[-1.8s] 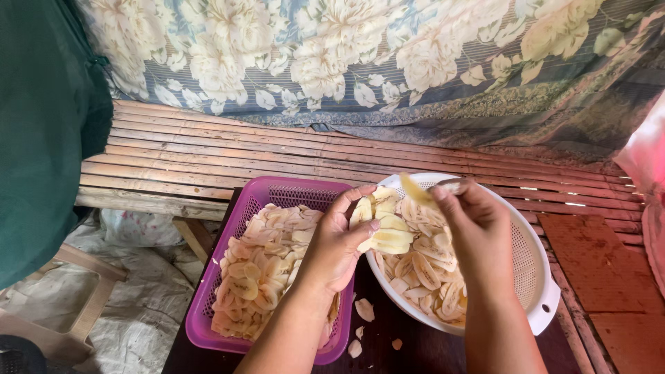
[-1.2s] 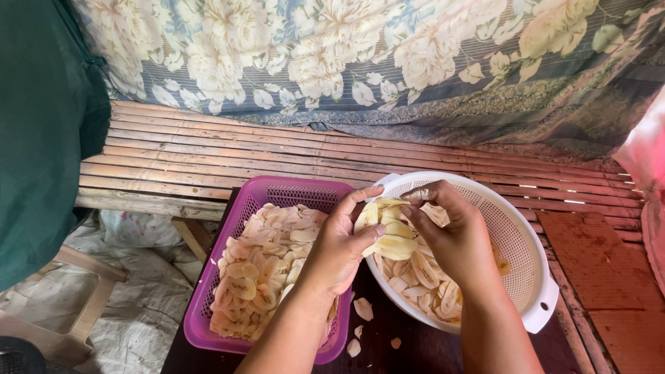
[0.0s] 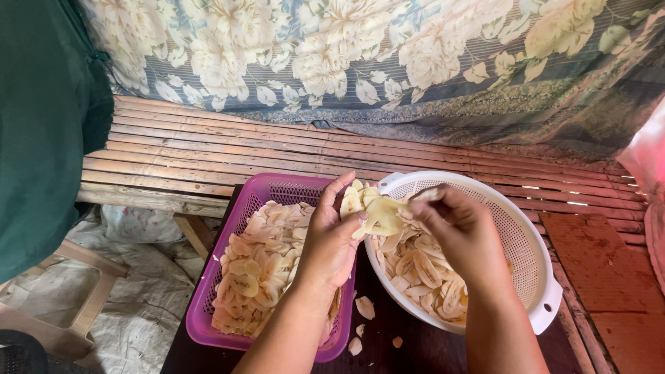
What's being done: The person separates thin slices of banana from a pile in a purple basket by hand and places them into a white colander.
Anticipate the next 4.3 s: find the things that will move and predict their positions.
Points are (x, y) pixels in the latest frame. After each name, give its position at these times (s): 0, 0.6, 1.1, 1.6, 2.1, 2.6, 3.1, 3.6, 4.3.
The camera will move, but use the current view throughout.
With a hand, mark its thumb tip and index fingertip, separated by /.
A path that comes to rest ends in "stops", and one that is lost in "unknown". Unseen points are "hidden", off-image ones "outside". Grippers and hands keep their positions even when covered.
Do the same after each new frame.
bunch of banana slices: (374, 211) (375, 210) (381, 214) (379, 225) (375, 221) (368, 219) (370, 215) (372, 211) (368, 208)
left hand: (364, 213)/(353, 173) (373, 217)/(356, 173) (381, 220)/(368, 175) (365, 208)/(369, 192) (360, 205)/(359, 186) (358, 201)/(357, 184) (365, 219)/(361, 177) (372, 217)/(363, 175) (366, 214)/(354, 169)
right hand: (417, 210)/(414, 209) (402, 216)/(405, 212) (411, 211)/(414, 210) (405, 217)/(404, 204) (438, 192)/(443, 186) (425, 201)/(424, 203) (390, 223)/(400, 212) (433, 192)/(438, 199) (407, 216)/(406, 207)

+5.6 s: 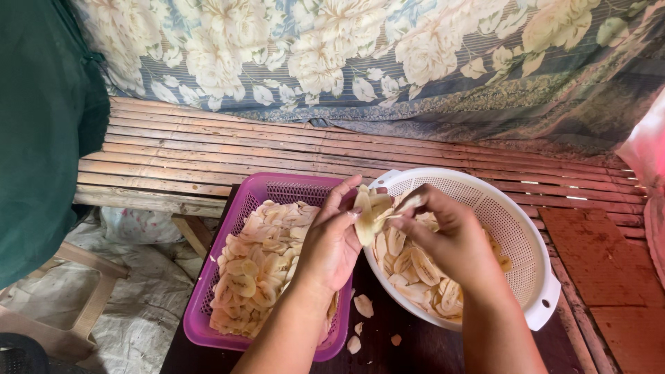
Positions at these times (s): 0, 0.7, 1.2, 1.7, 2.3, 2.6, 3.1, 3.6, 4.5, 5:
bunch of banana slices: (371, 213) (373, 215) (373, 219) (367, 217) (377, 213) (366, 205) (385, 216) (367, 205) hidden hidden
left hand: (354, 213)/(359, 176) (379, 220)/(376, 180) (375, 218)/(371, 184) (359, 218)/(366, 181) (366, 215)/(365, 179) (359, 204)/(358, 178) (379, 216)/(373, 191) (362, 206)/(354, 184) (310, 195)/(325, 183) (330, 229)/(310, 224)
right hand: (395, 224)/(395, 217) (398, 218)/(402, 205) (401, 219)/(405, 209) (443, 188)/(440, 178) (396, 218)/(396, 215) (441, 183)/(449, 185) (397, 216)/(404, 206) (428, 200)/(434, 195) (452, 181)/(441, 181) (453, 184)/(445, 183)

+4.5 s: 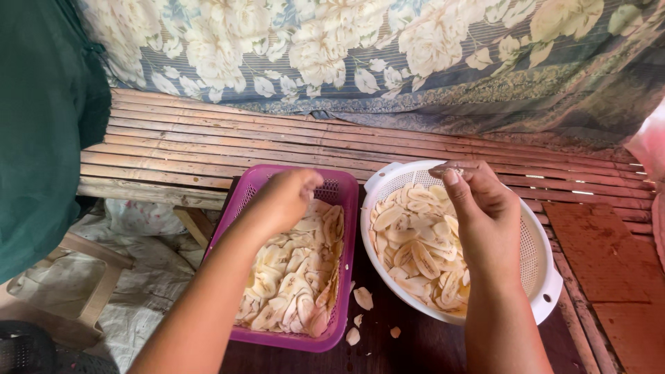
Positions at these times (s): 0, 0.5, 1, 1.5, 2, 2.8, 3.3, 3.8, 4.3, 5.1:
bunch of banana slices: hidden hidden hidden (329, 237) (330, 239) (331, 242) (312, 215) (327, 193) (329, 210) (332, 215)
left hand: (307, 190)/(322, 179) (329, 225)/(309, 220) (327, 241)/(316, 215) (324, 261)/(329, 223) (324, 250)/(331, 223) (325, 262)/(330, 246) (317, 227)/(315, 220) (321, 183)/(329, 171) (329, 201)/(335, 187) (321, 205)/(334, 189)
right hand: (447, 177)/(437, 176) (448, 180)/(440, 179) (447, 180)/(440, 178) (444, 183)/(438, 180) (441, 184)/(436, 189) (434, 188)/(430, 191) (435, 188)/(433, 196) (395, 219)/(391, 202) (378, 231)/(371, 213) (395, 212)/(383, 205)

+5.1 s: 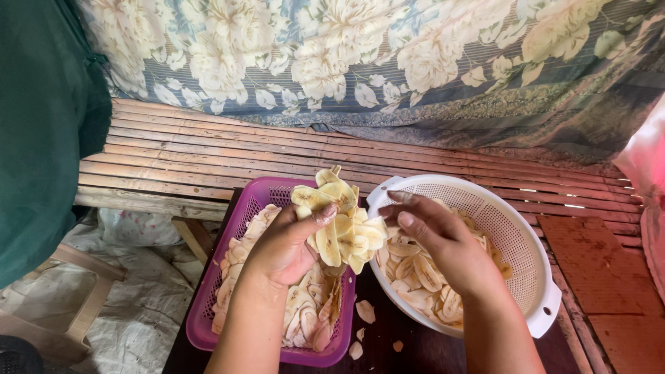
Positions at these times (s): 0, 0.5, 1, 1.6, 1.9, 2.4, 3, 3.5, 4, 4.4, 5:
bunch of banana slices: (339, 220) (333, 214) (345, 211) (351, 212) (346, 210) (351, 207) (366, 214) (371, 215) (369, 216) (373, 218) (370, 225)
left hand: (328, 211)/(341, 194) (321, 202)/(333, 189) (336, 200)/(346, 191) (336, 205)/(344, 195) (329, 203)/(338, 190) (343, 209)/(360, 191) (364, 216)/(368, 194) (368, 231)/(373, 199) (364, 228)/(371, 200) (372, 236)/(378, 208) (385, 247)/(388, 220)
right hand: (402, 218)/(389, 211) (429, 201)/(420, 192) (378, 233)/(388, 209) (428, 198)/(439, 184) (455, 193)/(461, 174) (387, 234)/(380, 219) (403, 225)/(400, 219) (436, 199)/(431, 193) (408, 223)/(412, 213) (411, 217)/(399, 202) (384, 238)/(379, 213)

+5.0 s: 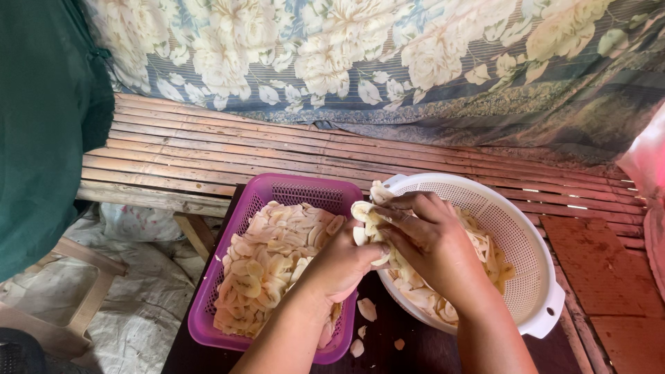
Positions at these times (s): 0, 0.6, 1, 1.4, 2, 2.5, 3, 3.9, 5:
bunch of banana slices: (374, 223) (387, 240) (389, 244) (395, 245) (387, 231) (394, 235) (392, 234) (404, 253) (392, 246)
left hand: (388, 246)/(392, 219) (381, 246)/(388, 221) (387, 231)/(397, 222) (387, 234)/(395, 219) (390, 226)/(390, 201) (390, 239)/(392, 212) (392, 237)/(379, 197) (403, 259)/(405, 217) (391, 242)/(397, 221)
right hand: (388, 237)/(383, 212) (393, 236)/(386, 216) (398, 224)/(404, 218) (466, 182)/(469, 181) (400, 225)/(413, 205) (420, 218)/(422, 210) (408, 221)/(413, 213) (401, 239)/(404, 234) (398, 231)/(394, 210)

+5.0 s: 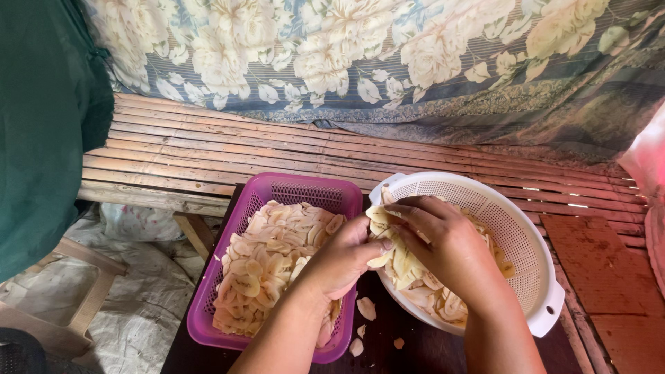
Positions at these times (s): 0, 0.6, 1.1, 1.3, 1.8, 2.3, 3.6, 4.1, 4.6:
bunch of banana slices: (392, 245) (393, 235) (400, 240) (400, 240) (403, 247) (409, 260) (378, 213) (370, 209) (367, 210)
left hand: (391, 241)/(397, 220) (385, 227)/(390, 204) (394, 239)/(394, 211) (394, 240)/(395, 211) (398, 246)/(401, 216) (405, 257)/(405, 223) (364, 214)/(365, 192) (366, 214)/(357, 185) (358, 210)/(356, 187)
right hand: (398, 231)/(394, 210) (449, 196)/(445, 182) (409, 216)/(412, 212) (434, 200)/(434, 199) (453, 192)/(465, 184) (421, 213)/(414, 205) (416, 209)/(415, 207) (429, 203)/(429, 193) (416, 217)/(416, 208)

